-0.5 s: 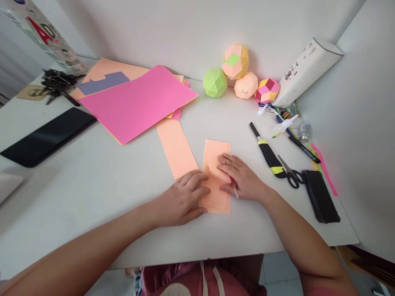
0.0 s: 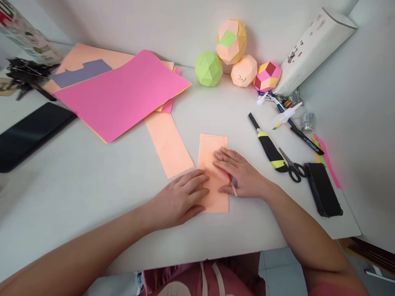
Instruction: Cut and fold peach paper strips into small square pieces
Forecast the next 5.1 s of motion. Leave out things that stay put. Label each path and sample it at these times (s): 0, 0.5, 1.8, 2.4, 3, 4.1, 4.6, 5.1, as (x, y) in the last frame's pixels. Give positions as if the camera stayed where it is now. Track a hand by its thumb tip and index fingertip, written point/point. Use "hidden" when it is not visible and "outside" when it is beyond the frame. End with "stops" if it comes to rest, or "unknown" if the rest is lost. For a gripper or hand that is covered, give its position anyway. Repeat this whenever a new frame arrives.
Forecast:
left hand: (202, 203)/(207, 194) (203, 204)/(213, 187) (203, 201)/(212, 181) (205, 205)/(212, 181) (205, 207)/(215, 184) stops
right hand: (219, 189)/(212, 162) (220, 187)/(216, 159) (222, 192)/(220, 158) stops

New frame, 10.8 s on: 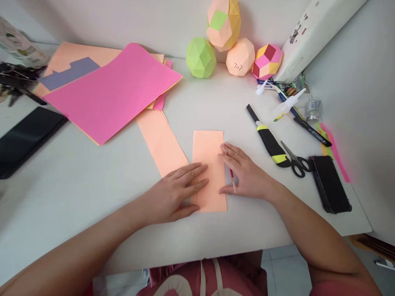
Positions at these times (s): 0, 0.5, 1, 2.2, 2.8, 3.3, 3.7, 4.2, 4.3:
thin red pen: (233, 178) (270, 227) (222, 233) (219, 227) (219, 228) (234, 190) (231, 186) hidden hidden
narrow peach paper strip: (209, 170) (209, 170) (209, 170) (209, 170) (209, 170) (209, 170) (213, 167) (250, 141) (248, 142)
right hand: (219, 191)/(216, 156) (233, 202)/(221, 196) (206, 218)/(194, 221) (204, 214)/(201, 222) (205, 215)/(201, 223) (215, 181)/(217, 185) (219, 174)/(213, 165) (258, 146)/(246, 141) (257, 148)/(244, 143)

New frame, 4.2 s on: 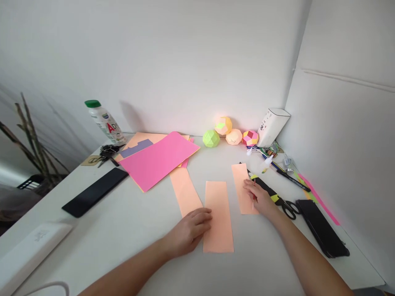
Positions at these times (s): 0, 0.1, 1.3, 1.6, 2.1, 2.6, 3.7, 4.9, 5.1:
narrow peach paper strip: (244, 188) (243, 189) (236, 174) stops
long peach paper strip: (218, 215) (218, 215) (218, 215) (218, 215) (218, 215) (218, 215) (223, 218) (215, 184) (209, 181)
creased peach paper strip: (186, 192) (186, 192) (197, 193) (196, 186) (219, 216) (256, 195) (252, 195) stops
left hand: (204, 227)/(212, 230) (200, 222)/(211, 221) (186, 218)/(200, 204) (186, 203)/(198, 193) (210, 245)/(225, 233) (204, 224)/(211, 220) (196, 211)/(197, 218) (186, 191)/(186, 191) (184, 189)/(185, 191)
right hand: (251, 192)/(242, 189) (250, 194)/(241, 190) (243, 205)/(233, 207) (242, 206)/(234, 206) (228, 221)/(225, 197) (258, 187)/(255, 181) (219, 194)/(216, 184) (231, 180)/(233, 173) (228, 194)/(234, 174)

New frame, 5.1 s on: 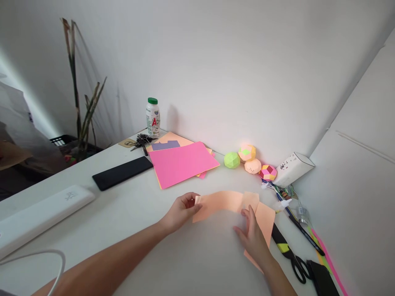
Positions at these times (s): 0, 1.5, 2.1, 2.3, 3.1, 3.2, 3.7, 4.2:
long peach paper strip: (221, 201) (230, 242) (228, 240) (228, 239) (226, 237) stops
left hand: (204, 202)/(201, 204) (192, 242)/(189, 252) (194, 236)/(196, 245) (194, 237)/(196, 246) (190, 236)/(192, 247) (189, 234)/(192, 248) (188, 233)/(193, 249) (189, 235)/(197, 245)
right hand: (237, 223)/(247, 205) (214, 246)/(213, 256) (210, 239)/(213, 249) (209, 239)/(208, 248) (204, 237)/(204, 249) (203, 238)/(206, 251) (201, 240)/(206, 251) (204, 241)/(202, 248)

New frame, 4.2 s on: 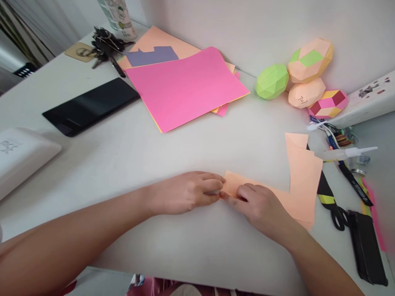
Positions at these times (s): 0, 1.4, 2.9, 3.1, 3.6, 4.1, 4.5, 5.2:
left hand: (215, 195)/(226, 205) (213, 195)/(219, 211) (217, 200)/(213, 211) (218, 200)/(209, 212) (217, 202)/(212, 208) (216, 201)/(207, 210) (215, 200)/(211, 207) (218, 203)/(215, 210)
right hand: (234, 197)/(230, 201) (238, 197)/(224, 194) (237, 196)/(228, 197) (237, 196)/(234, 199) (229, 195)/(235, 199) (230, 196)/(237, 199) (228, 194)/(236, 200) (229, 194)/(236, 203)

